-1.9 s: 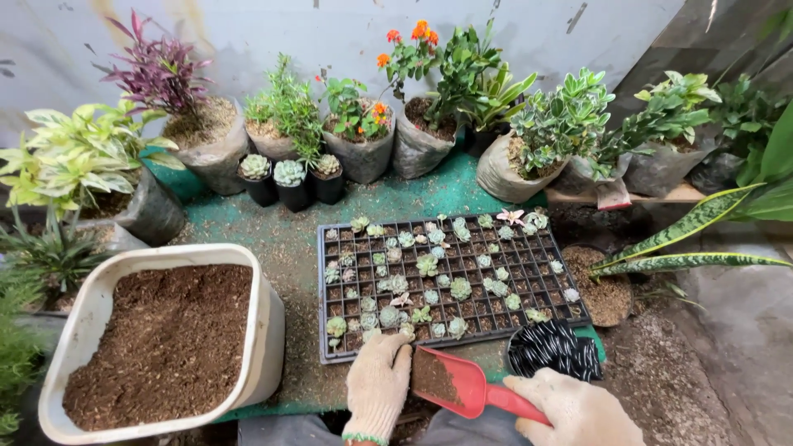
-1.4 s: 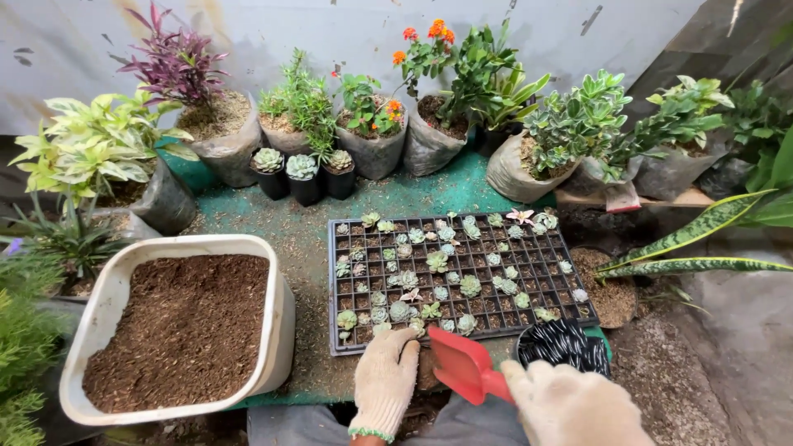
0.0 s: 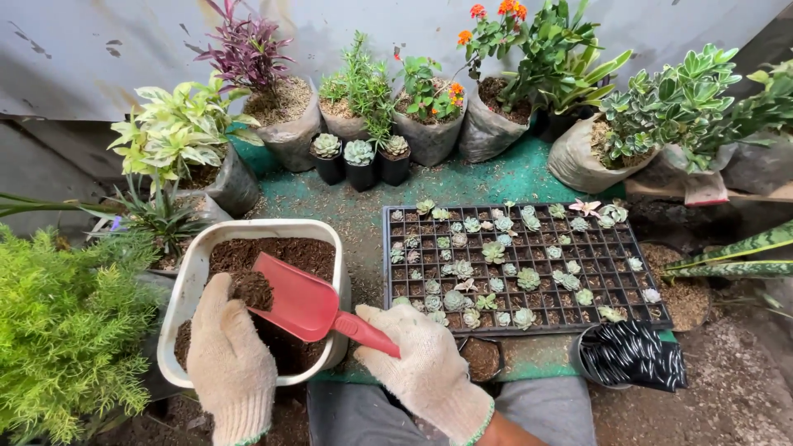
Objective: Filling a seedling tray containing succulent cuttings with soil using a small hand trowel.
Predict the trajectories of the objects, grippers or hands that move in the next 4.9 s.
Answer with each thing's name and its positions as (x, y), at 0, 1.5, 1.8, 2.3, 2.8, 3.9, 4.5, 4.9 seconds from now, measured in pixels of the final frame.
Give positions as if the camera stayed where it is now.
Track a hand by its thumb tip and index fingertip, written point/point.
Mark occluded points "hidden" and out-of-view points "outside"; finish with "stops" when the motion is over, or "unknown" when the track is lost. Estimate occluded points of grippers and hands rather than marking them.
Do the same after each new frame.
red hand trowel: (316, 310) (533, 371) (526, 367) (347, 295) (263, 299) stops
left hand: (234, 310)/(222, 281) (462, 353)/(459, 328) (461, 353)/(459, 329) (443, 357)/(440, 333) (455, 360)/(437, 341) (464, 340)/(463, 329) (463, 340)/(460, 322) (461, 342)/(458, 340)
right hand: (360, 354)/(360, 312) (600, 420)/(587, 371) (606, 406)/(584, 368) (426, 356)/(407, 304) (498, 330)/(496, 307) (474, 346)/(475, 334) (477, 355)/(495, 332) (491, 356)/(490, 339)

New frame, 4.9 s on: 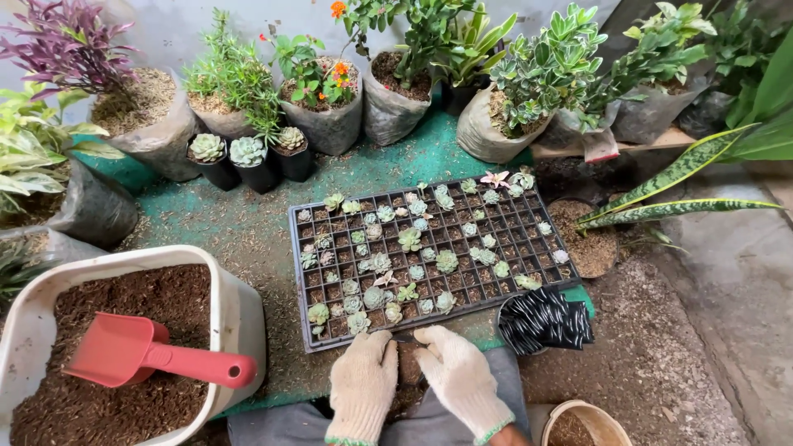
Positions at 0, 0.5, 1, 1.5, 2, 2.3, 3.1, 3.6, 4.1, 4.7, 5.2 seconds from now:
left hand: (390, 344)/(388, 342) (397, 335)/(395, 323) (394, 334)/(394, 329) (398, 336)/(395, 324) (392, 352)/(389, 345) (399, 341)/(397, 330) (405, 337)/(402, 333) (398, 346)/(393, 348) (402, 339)/(396, 342) stops
right hand: (420, 354)/(419, 334) (409, 339)/(408, 327) (405, 337)/(403, 331) (416, 355)/(432, 324) (428, 341)/(424, 334) (416, 348)/(416, 330) (417, 344)/(422, 331) (431, 341)/(427, 334) (414, 346)/(415, 332) (409, 337)/(410, 327) (434, 350)/(435, 342)

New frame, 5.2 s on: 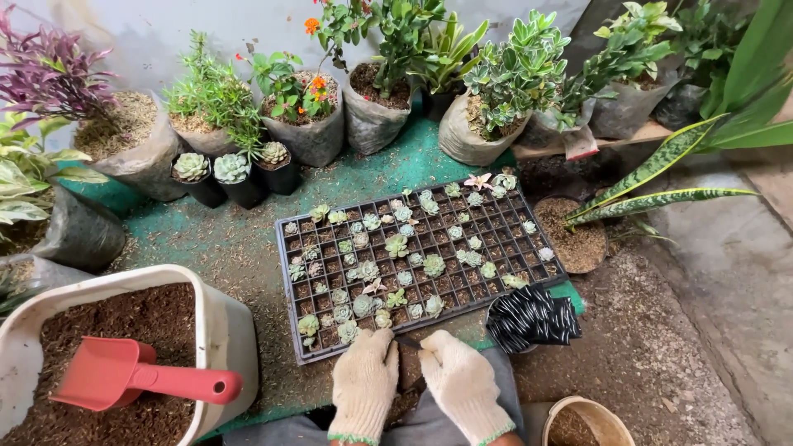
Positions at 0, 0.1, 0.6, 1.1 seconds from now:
right hand: (424, 354)/(426, 346) (422, 343)/(419, 338) (398, 347)/(400, 335) (394, 339)/(396, 334)

